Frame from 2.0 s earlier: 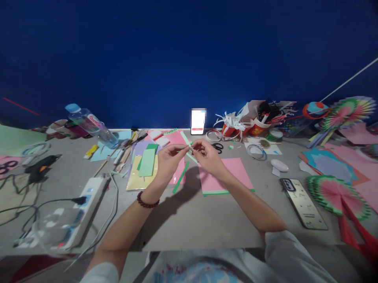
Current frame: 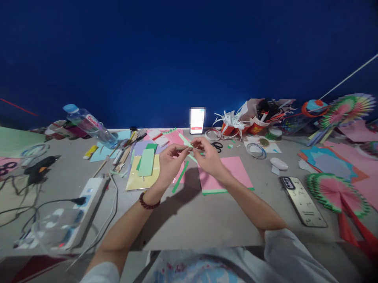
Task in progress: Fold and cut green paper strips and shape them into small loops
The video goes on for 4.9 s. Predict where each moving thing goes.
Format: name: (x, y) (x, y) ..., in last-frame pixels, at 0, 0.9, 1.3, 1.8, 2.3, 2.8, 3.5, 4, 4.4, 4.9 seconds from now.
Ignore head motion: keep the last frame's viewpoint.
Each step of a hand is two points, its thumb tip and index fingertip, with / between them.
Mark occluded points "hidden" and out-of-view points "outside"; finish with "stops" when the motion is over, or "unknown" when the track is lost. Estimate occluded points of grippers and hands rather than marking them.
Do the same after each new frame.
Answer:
light green paper strip: (187, 142) (221, 161) (232, 187) (234, 189) (234, 188) (235, 188) (192, 144) stops
white tape roll: hidden (234, 164) (253, 170) (255, 176) (255, 175) (253, 172) (206, 157) (196, 157) (198, 154) (199, 153)
left hand: (189, 149)/(188, 149) (214, 178)/(219, 159) (220, 193)/(228, 180) (223, 202)/(229, 191) (222, 203)/(228, 193) (223, 198)/(229, 187) (195, 156)/(188, 150) (189, 152)/(192, 153) stops
right hand: (195, 150)/(191, 144) (227, 163)/(220, 159) (252, 184)/(245, 178) (257, 190)/(246, 183) (257, 189)/(247, 183) (253, 186)/(245, 180) (197, 157)/(195, 145) (195, 156)/(193, 145) (196, 160)/(194, 149) (196, 158)/(195, 148)

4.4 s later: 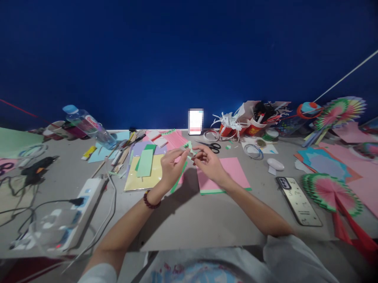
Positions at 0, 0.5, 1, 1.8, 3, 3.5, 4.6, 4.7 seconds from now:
light green paper strip: (190, 147) (190, 147) (190, 149) (192, 148) (195, 148) (195, 148) (198, 154) (198, 153)
white tape roll: (196, 155) (197, 153) (200, 151) (201, 152) (205, 155) (206, 155) (207, 153) (207, 152)
left hand: (188, 151)/(191, 155) (188, 152)/(192, 154) (188, 149)/(191, 154) (192, 153)/(192, 159) (194, 156)/(194, 157) (195, 157)/(195, 156) (196, 167)/(204, 163) (196, 167)/(204, 164)
right hand: (194, 160)/(192, 150) (195, 158)/(193, 149) (194, 156)/(195, 147) (196, 157)/(196, 147) (199, 156)/(196, 147) (200, 155)/(198, 147) (199, 158)/(204, 149) (199, 157)/(204, 149)

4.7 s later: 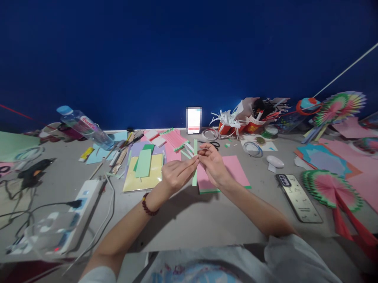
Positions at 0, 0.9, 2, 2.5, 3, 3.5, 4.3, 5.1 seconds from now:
light green paper strip: (196, 153) (194, 176) (160, 146) (164, 146) (175, 147) (189, 159) (196, 159) (201, 179)
white tape roll: (204, 151) (204, 149) (206, 129) (192, 148) stops
left hand: (194, 166)/(202, 163) (194, 166)/(201, 162) (177, 151)/(177, 152) (181, 148)/(179, 151) (185, 149)/(184, 154) (188, 150)/(188, 157) (196, 161)/(195, 157) (206, 178)/(212, 175)
right hand: (197, 156)/(202, 147) (198, 155)/(201, 152) (204, 118)/(201, 110) (192, 139)/(190, 138) (191, 136)/(187, 147) (192, 157)/(193, 162) (205, 159)/(197, 162) (215, 172)/(214, 170)

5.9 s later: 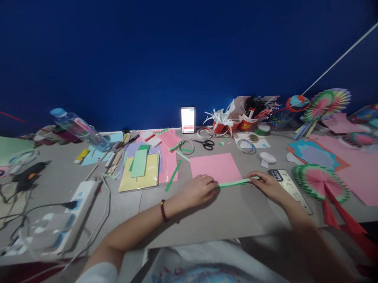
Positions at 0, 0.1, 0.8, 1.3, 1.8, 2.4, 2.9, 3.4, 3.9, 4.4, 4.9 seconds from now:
light green paper strip: (232, 183) (231, 183) (231, 183) (232, 183) (232, 183) (232, 182) (232, 183) (231, 183) (231, 183) (238, 182) (221, 185)
left hand: (215, 191)/(219, 186) (216, 191)/(220, 186) (221, 190)/(222, 185) (222, 190)/(225, 185) (221, 191)/(224, 186) (225, 194)/(226, 188) (225, 194)/(227, 188) (226, 196)/(226, 188) (226, 196)/(226, 188) (230, 192)/(229, 190) (246, 200)/(244, 189)

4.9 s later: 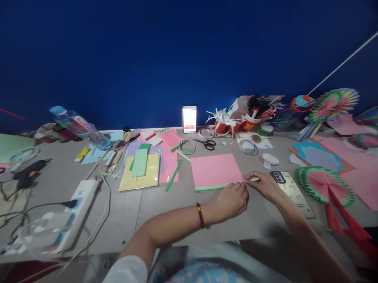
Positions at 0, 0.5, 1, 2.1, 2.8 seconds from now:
left hand: (247, 202)/(246, 191) (249, 204)/(247, 191) (251, 207)/(248, 189) (253, 210)/(248, 189) (253, 210)/(248, 190)
right hand: (244, 179)/(247, 181) (246, 179)/(247, 181) (246, 179)/(247, 181) (246, 179)/(247, 181) (247, 169)/(247, 171)

